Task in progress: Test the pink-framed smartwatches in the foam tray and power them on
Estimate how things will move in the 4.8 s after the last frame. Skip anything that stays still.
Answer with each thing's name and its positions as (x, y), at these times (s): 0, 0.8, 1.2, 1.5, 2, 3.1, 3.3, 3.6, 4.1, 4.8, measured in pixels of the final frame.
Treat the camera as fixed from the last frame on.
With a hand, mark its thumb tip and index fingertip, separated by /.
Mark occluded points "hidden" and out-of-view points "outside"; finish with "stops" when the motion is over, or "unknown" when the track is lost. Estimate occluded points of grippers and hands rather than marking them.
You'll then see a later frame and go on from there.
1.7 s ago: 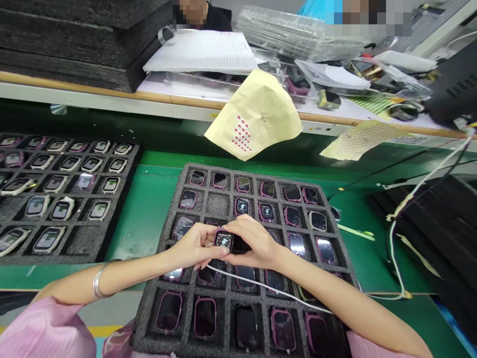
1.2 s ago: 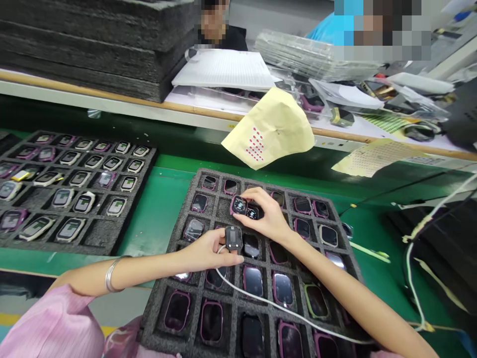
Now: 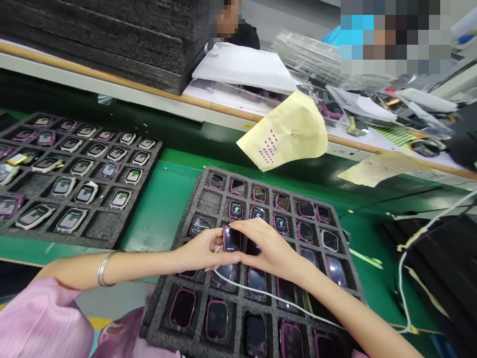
black charging dock with white cable: hidden hidden hidden (235, 254) (233, 280) hidden hidden hidden hidden hidden
pink-framed smartwatch: (232, 239) (231, 250) (231, 250) (229, 198) (210, 201) stops
pink-framed smartwatch: (200, 228) (200, 228) (200, 228) (200, 228) (199, 224) (222, 261) (222, 268) stops
left hand: (241, 259)/(235, 247) (244, 258)/(235, 255) (242, 261)/(237, 253) (242, 291)/(237, 268) (234, 318)/(231, 296) (232, 275)/(228, 268) (231, 279)/(229, 272) (233, 281)/(226, 276) (233, 282)/(229, 274) (235, 285)/(230, 276)
right hand: (236, 253)/(229, 230) (232, 260)/(231, 236) (233, 262)/(231, 239) (225, 208)/(227, 194) (201, 229)/(209, 220) (226, 272)/(219, 248) (224, 276)/(220, 253) (224, 278)/(222, 255) (221, 283)/(220, 255) (219, 286)/(219, 256)

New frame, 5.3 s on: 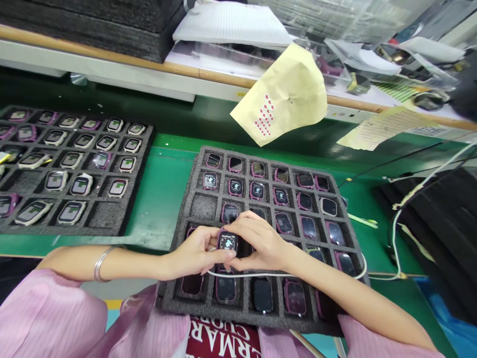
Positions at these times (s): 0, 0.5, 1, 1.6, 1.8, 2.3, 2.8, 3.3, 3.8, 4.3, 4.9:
black charging dock with white cable: hidden (228, 242) (232, 242) (231, 239) (227, 242) (224, 227) (216, 227) (214, 236) (219, 230) (230, 233) hidden
pink-framed smartwatch: (228, 243) (244, 228) (207, 207) stops
pink-framed smartwatch: (230, 213) (230, 213) (230, 213) (235, 205) (236, 237) (246, 223) (244, 236) (240, 254) (238, 246) (248, 224) (232, 241)
left hand: (241, 251)/(231, 252) (242, 280)/(238, 245) (237, 266)/(236, 251) (240, 263)/(235, 246) (240, 271)/(237, 247) (239, 244)/(235, 230) (238, 237)/(233, 232) (238, 253)/(224, 235) (242, 256)/(227, 230) (238, 262)/(241, 244) (242, 251)/(232, 247)
right hand: (228, 259)/(224, 231) (238, 235)/(236, 215) (229, 218)/(227, 205) (235, 216)/(236, 202) (240, 244)/(233, 225) (248, 231)/(241, 219) (250, 239)/(237, 236) (251, 268)/(231, 244) (248, 249)/(232, 253) (251, 234)/(241, 215) (233, 252)/(226, 226)

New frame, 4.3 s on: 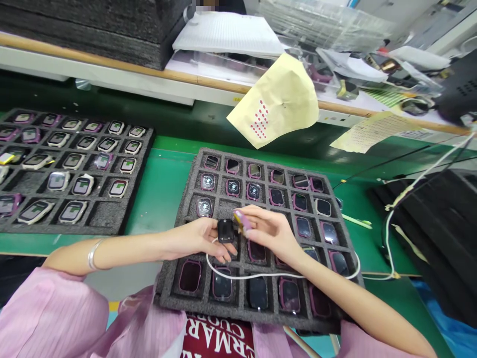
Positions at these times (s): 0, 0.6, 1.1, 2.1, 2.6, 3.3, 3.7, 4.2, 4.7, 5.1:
black charging dock with white cable: (226, 231) hidden hidden hidden (228, 237) (247, 237) (243, 236) hidden hidden hidden
pink-framed smartwatch: (243, 222) (228, 238) (228, 246) (228, 245) (228, 214) stops
black-framed smartwatch: (255, 215) (255, 215) (255, 215) (255, 215) (258, 216) (260, 216) (252, 237) (249, 243) stops
left hand: (233, 258)/(236, 241) (237, 248)/(228, 245) (233, 259)/(224, 252) (234, 257)/(229, 251) (233, 262)/(233, 248) (257, 261)/(253, 248) (261, 256)/(251, 248) (259, 254)/(244, 251) (261, 256)/(248, 252) (259, 258)/(249, 252)
right hand: (246, 231)/(237, 214) (229, 249)/(222, 224) (226, 267)/(225, 231) (227, 261)/(225, 230) (234, 224)/(229, 203) (262, 226)/(260, 212) (249, 249)/(244, 228) (247, 252)/(247, 229) (245, 260)/(247, 233) (244, 261)/(246, 232)

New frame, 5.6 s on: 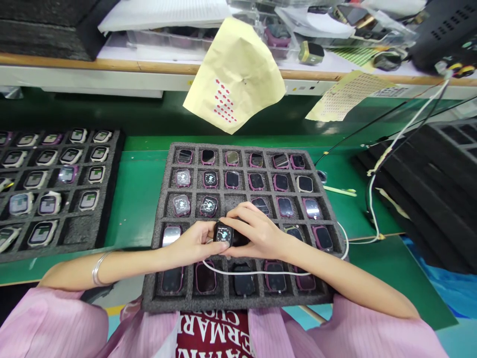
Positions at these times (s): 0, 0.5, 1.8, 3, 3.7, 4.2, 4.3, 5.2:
black charging dock with white cable: hidden (224, 231) hidden hidden (250, 223) (268, 227) (269, 226) (260, 218)
black-framed smartwatch: (223, 234) (240, 199) (236, 208) stops
pink-framed smartwatch: (260, 206) (260, 206) (249, 228) (249, 230) (262, 208) stops
pink-framed smartwatch: (285, 207) (285, 207) (285, 207) (285, 207) (289, 207) (291, 207) (296, 208) (283, 229)
left hand: (233, 244)/(227, 240) (238, 256)/(232, 243) (262, 237)/(253, 236) (260, 239)/(254, 237) (267, 244)/(260, 235) (283, 248)/(273, 239) (283, 253)/(273, 238) (282, 231)/(273, 227)
right hand: (223, 249)/(220, 222) (234, 217)/(233, 197) (252, 237)/(245, 220) (248, 241)/(246, 219) (270, 217)/(264, 198) (290, 218)/(289, 201) (291, 224)/(290, 205) (297, 229)/(282, 218)

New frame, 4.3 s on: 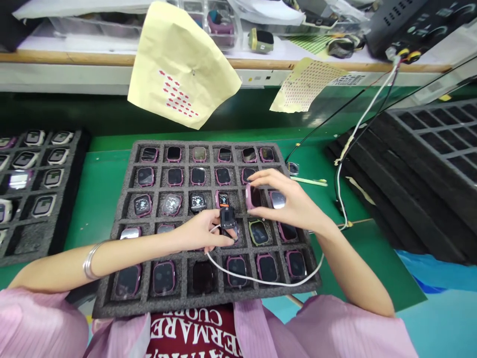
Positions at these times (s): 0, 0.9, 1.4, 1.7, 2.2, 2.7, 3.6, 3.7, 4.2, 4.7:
black charging dock with white cable: (227, 218) (215, 209) (214, 220) (214, 225) (213, 225) (223, 220) hidden hidden hidden hidden
pink-framed smartwatch: (253, 197) (236, 218) (237, 233) (237, 244) (231, 263) (243, 215) (221, 231) stops
left hand: (237, 243)/(233, 229) (233, 221)/(229, 218) (233, 235)/(229, 228) (234, 246)/(223, 235) (232, 264)/(218, 230) (236, 252)/(233, 230) (232, 243)/(226, 239) stops
right hand: (247, 214)/(246, 194) (245, 217)/(235, 208) (244, 249)/(230, 219) (241, 276)/(228, 228) (247, 312)/(225, 242) (242, 231)/(237, 208) (220, 243)/(218, 222) (220, 244)/(217, 222) (218, 256)/(217, 223) (217, 249)/(218, 223)

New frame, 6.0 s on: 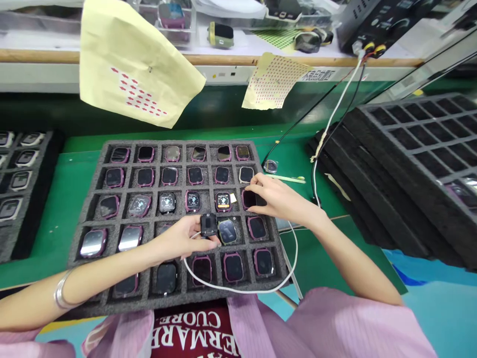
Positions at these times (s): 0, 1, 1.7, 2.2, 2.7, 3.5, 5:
black charging dock with white cable: (209, 225) (193, 220) (184, 234) (188, 229) (192, 225) (186, 225) (179, 242)
pink-framed smartwatch: (250, 199) (216, 227) (213, 241) (207, 266) (205, 264) (208, 245) (204, 258)
left hand: (220, 246)/(218, 237) (211, 233)/(208, 227) (207, 244)/(207, 238) (209, 268)/(194, 230) (209, 272)/(196, 228) (205, 250)/(200, 228) (203, 253)/(197, 241)
right hand: (251, 207)/(247, 194) (216, 230)/(210, 221) (219, 243)/(209, 230) (215, 288)/(197, 248) (214, 289)/(195, 249) (209, 262)/(207, 230) (211, 259)/(199, 231)

